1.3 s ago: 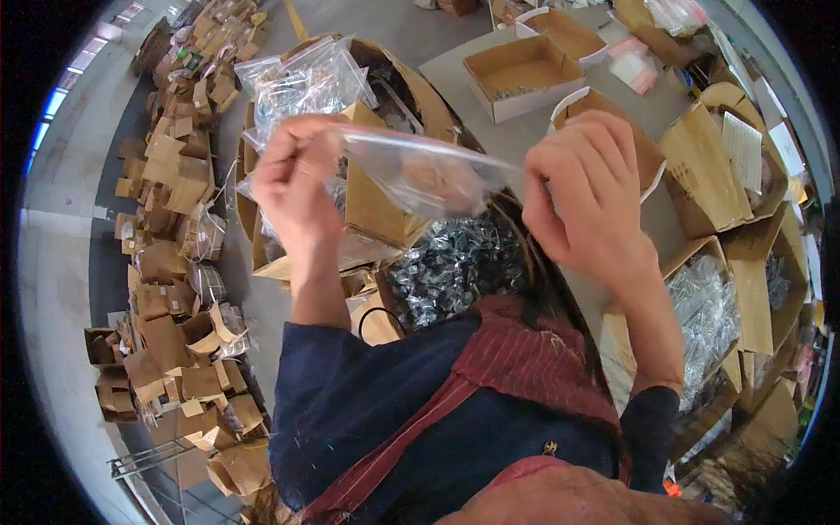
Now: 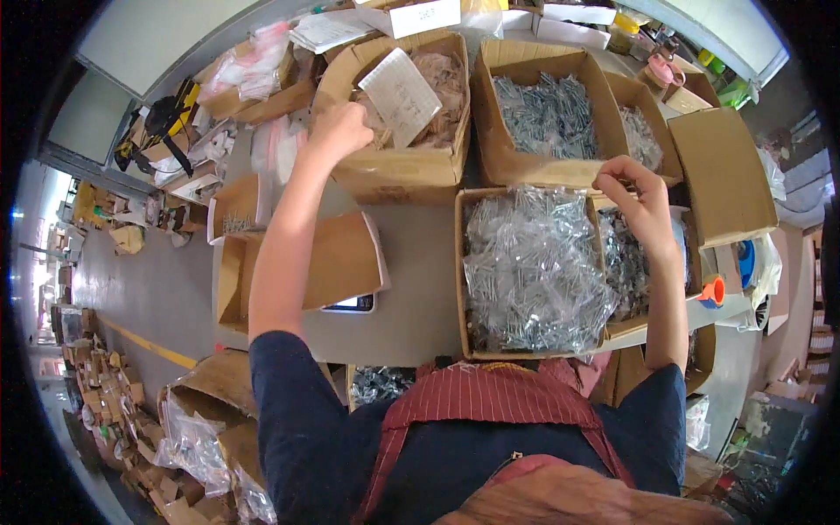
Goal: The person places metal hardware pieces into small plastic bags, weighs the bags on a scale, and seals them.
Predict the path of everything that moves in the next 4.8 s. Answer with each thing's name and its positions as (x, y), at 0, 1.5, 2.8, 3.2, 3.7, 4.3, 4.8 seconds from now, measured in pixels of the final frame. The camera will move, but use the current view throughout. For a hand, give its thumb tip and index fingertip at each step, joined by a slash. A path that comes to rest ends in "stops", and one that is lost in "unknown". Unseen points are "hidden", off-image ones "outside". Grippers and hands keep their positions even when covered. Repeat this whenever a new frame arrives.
packet of wooden dowels: hidden (526, 203) (552, 288) (533, 300) (479, 290) (455, 289) (458, 292)
packet of bluish screws: hidden (539, 184) (565, 266) (537, 273) (477, 258) (455, 255) (458, 258)
packet of white plastic parts: hidden hidden (659, 166) (518, 231) (451, 224) (425, 225) (426, 224)
small packet with dark blue part: hidden hidden hidden hidden hidden (699, 283) (681, 267)
left hand: (361, 129)/(356, 121) (506, 149)/(556, 167) (553, 234)/(578, 242) (515, 237)/(533, 239) (441, 227)/(463, 228) (418, 230)/(439, 224) (416, 231)/(439, 224)
right hand: (605, 181)/(604, 179) (608, 130)/(598, 131) (679, 179)/(680, 162) (688, 253)/(690, 240) (689, 282)/(693, 277) (698, 284)/(702, 284) (696, 266)/(687, 251)

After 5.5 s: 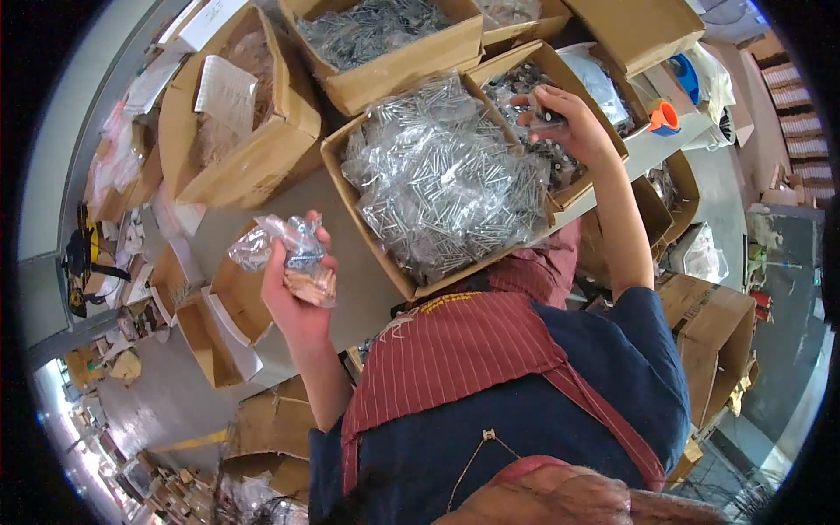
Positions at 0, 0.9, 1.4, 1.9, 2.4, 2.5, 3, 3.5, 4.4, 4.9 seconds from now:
clear zip bag: hidden hidden hidden hidden hidden hidden hidden hidden (161, 216) (295, 248)
white-edged cardboard tray: (244, 291) (244, 291) (244, 291) (244, 291) (258, 274) (258, 272) (263, 263) stops
packet of wooden dowels: (310, 285) (251, 313) (253, 293) stops
packet of bluish screws: (302, 252) (236, 295) (255, 266) stops
packet of white plastic parts: (256, 244) (213, 295) (257, 243) stops
packet of dark round fittings: (533, 114) (324, 182) (276, 263) stops
left hand: (274, 245)/(287, 221) (221, 292)/(224, 279) (189, 353)/(180, 344) (229, 364)/(224, 358) (238, 313)/(242, 313) (230, 311)/(231, 310) (231, 306)/(235, 303) (207, 242)/(199, 240) (175, 210)/(179, 215) (344, 283)/(338, 283)
right hand: (539, 87)/(525, 96) (273, 189)/(278, 199) (252, 177)/(246, 162) (447, 112)/(440, 108) (447, 107)/(441, 105) (446, 109)/(441, 109) (447, 109)/(440, 107) (448, 109)/(443, 107) (446, 114)/(441, 111) (348, 272)/(326, 238)

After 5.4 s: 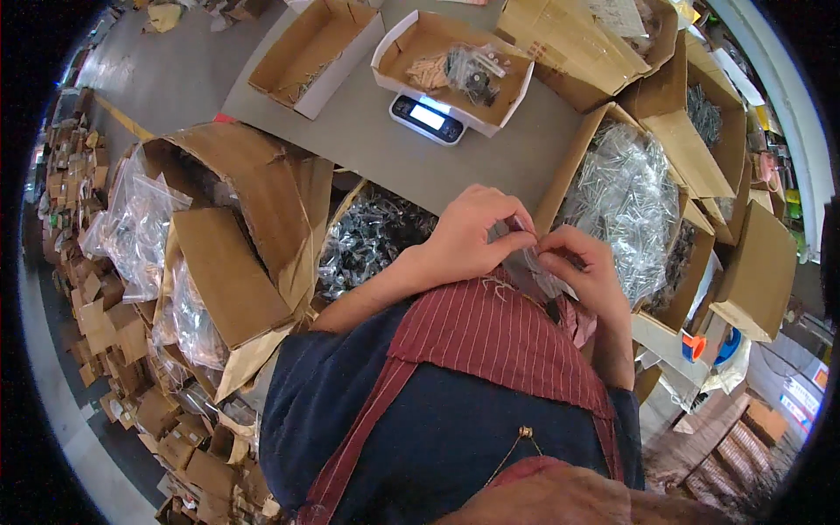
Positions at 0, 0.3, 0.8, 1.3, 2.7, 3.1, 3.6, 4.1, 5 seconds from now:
clear zip bag: (528, 266) (514, 249) (511, 259) (507, 252) (466, 154) (456, 163) (465, 162) (461, 171) (475, 161)
small packet with dark blue part: hidden hidden hidden hidden (457, 77) (462, 164) hidden hidden hidden
packet of dark round fittings: (480, 89) (480, 89) (480, 89) (480, 89) (480, 89) (480, 89) (486, 90) (471, 154) hidden
packet of long silver screws: hidden hidden hidden hidden hidden (471, 75) (471, 75) (471, 75) (490, 80)
left hand: (522, 243)/(524, 230) (508, 200)/(507, 193) (520, 257)/(512, 261) (505, 247)/(501, 246) (440, 151)/(443, 145) (436, 144)/(437, 139) (446, 147)/(446, 142) (455, 151)/(459, 147) (463, 156)/(464, 151)
right hand: (547, 257)/(545, 244) (533, 274)/(535, 268) (520, 272)/(524, 277) (512, 253)/(520, 250) (478, 82)/(472, 74) (489, 162)/(479, 157) (498, 87)/(492, 83) (486, 143)/(478, 138) (511, 72)/(500, 69)

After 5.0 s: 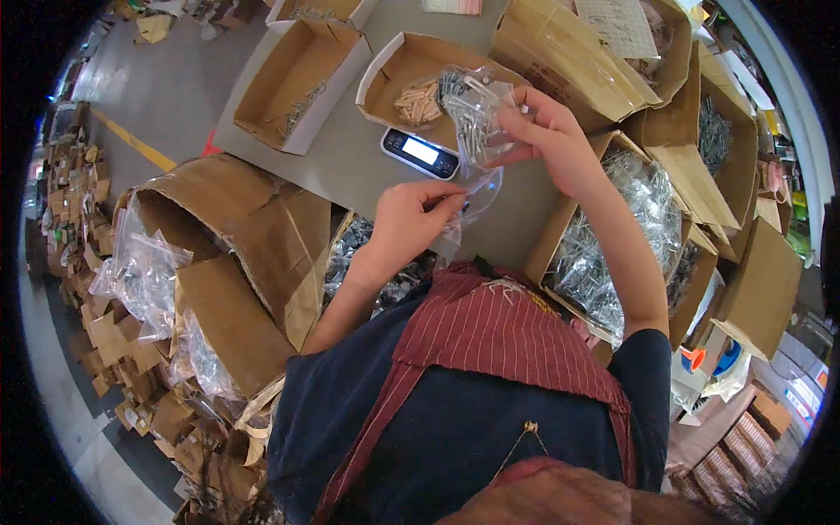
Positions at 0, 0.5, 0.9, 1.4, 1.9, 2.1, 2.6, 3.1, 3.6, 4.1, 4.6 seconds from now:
clear zip bag: (469, 205) (463, 218) (460, 223) (471, 209) (471, 223) (466, 229) (480, 215) (458, 196) (447, 198) (447, 198) (442, 208)
packet of bluish screws: (451, 87) (451, 87) (451, 87) (451, 87) (451, 87) (451, 87) (451, 87) (451, 87) (451, 93) (474, 99) (439, 156)
packet of white plastic parts: (483, 87) (483, 87) (483, 87) (483, 87) (483, 87) (483, 87) (475, 82) (473, 126) (458, 177) hidden hidden
packet of long silver screws: (480, 127) (478, 159) (479, 175) (481, 201) (482, 217) hidden hidden hidden hidden hidden hidden
left hand: (456, 202)/(458, 192) (451, 205)/(455, 198) (451, 206)/(455, 200) (442, 199)/(451, 190) (444, 204)/(457, 198) (453, 205)/(463, 203) (463, 214)/(470, 209) (436, 188)/(446, 184) (425, 189)/(436, 184) (425, 183)/(435, 181) (423, 179)/(434, 177)
right hand: (503, 115)/(492, 107) (513, 171)/(507, 139) (522, 187)/(507, 146) (520, 188)/(510, 173) (529, 201)/(513, 184) (519, 228)/(496, 225) (497, 91)/(493, 82) (487, 146)/(476, 124) (470, 106)/(453, 84) (485, 99)/(486, 92) (457, 178)/(460, 170)

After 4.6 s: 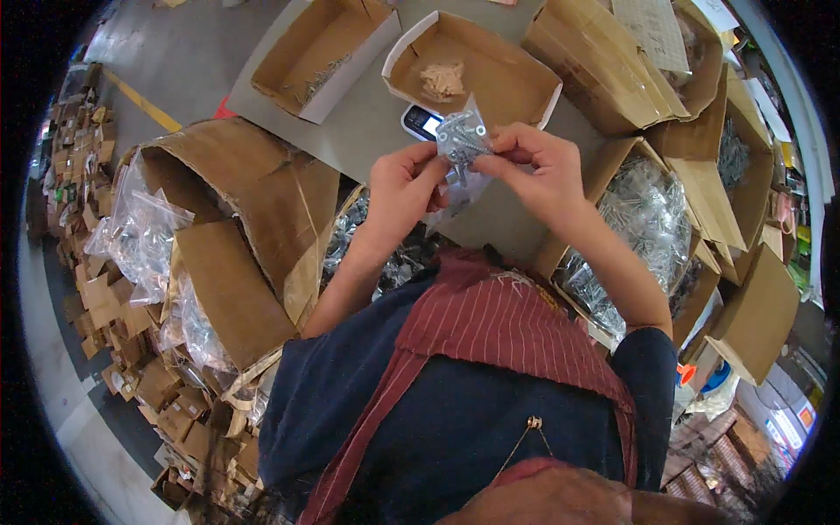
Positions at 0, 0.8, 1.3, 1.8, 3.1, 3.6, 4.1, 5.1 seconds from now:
clear zip bag: (461, 190) (479, 193) (458, 182) (455, 185) (472, 209) (481, 211) (477, 216) (476, 205)
packet of wooden dowels: (442, 79) (441, 71) (480, 147) hidden hidden (482, 218) (479, 216) (474, 212)
left hand: (444, 159)/(455, 158) (453, 173)/(463, 168) (437, 166)/(440, 142) (441, 189)/(445, 163) (476, 215)/(483, 189) (457, 196)/(458, 187) (468, 204)/(467, 198) (437, 172)/(433, 169)
right hand: (481, 162)/(485, 153) (461, 81)/(452, 66) (506, 150)/(504, 135) (460, 208)/(464, 193) (488, 225)/(490, 210) (508, 217)/(511, 210) (489, 214)/(490, 202) (524, 229)/(531, 222)

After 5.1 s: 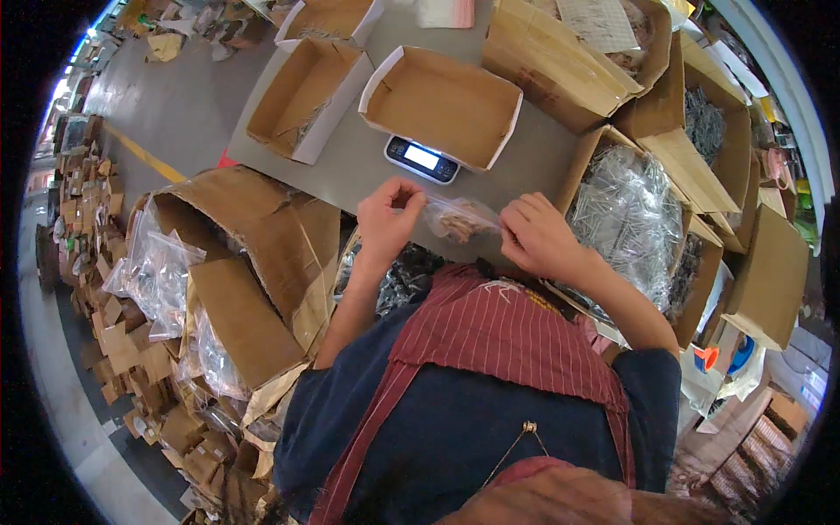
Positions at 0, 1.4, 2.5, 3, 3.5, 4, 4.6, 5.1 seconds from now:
packet of wooden dowels: hidden hidden hidden outside (649, 169) (667, 288) (693, 301) (661, 314)
packet of bluish screws: hidden hidden hidden hidden (708, 134) (687, 248) (707, 264) (676, 275)
packet of white plastic parts: hidden hidden hidden hidden hidden hidden (742, 249) (678, 264)
left hand: (420, 195)/(417, 192) (461, 223)/(481, 171) (562, 6)/outside outside (669, 130)/(676, 154) (689, 243)/(690, 245) (713, 257)/(706, 260) (682, 272)/(675, 274)
right hand: (507, 235)/(512, 226) (569, 230)/(562, 225) (659, 134)/(657, 131) (683, 136)/(682, 132) (726, 134)/(719, 125) (706, 178)/(711, 176) (752, 248)/(750, 240) (706, 304)/(711, 294)

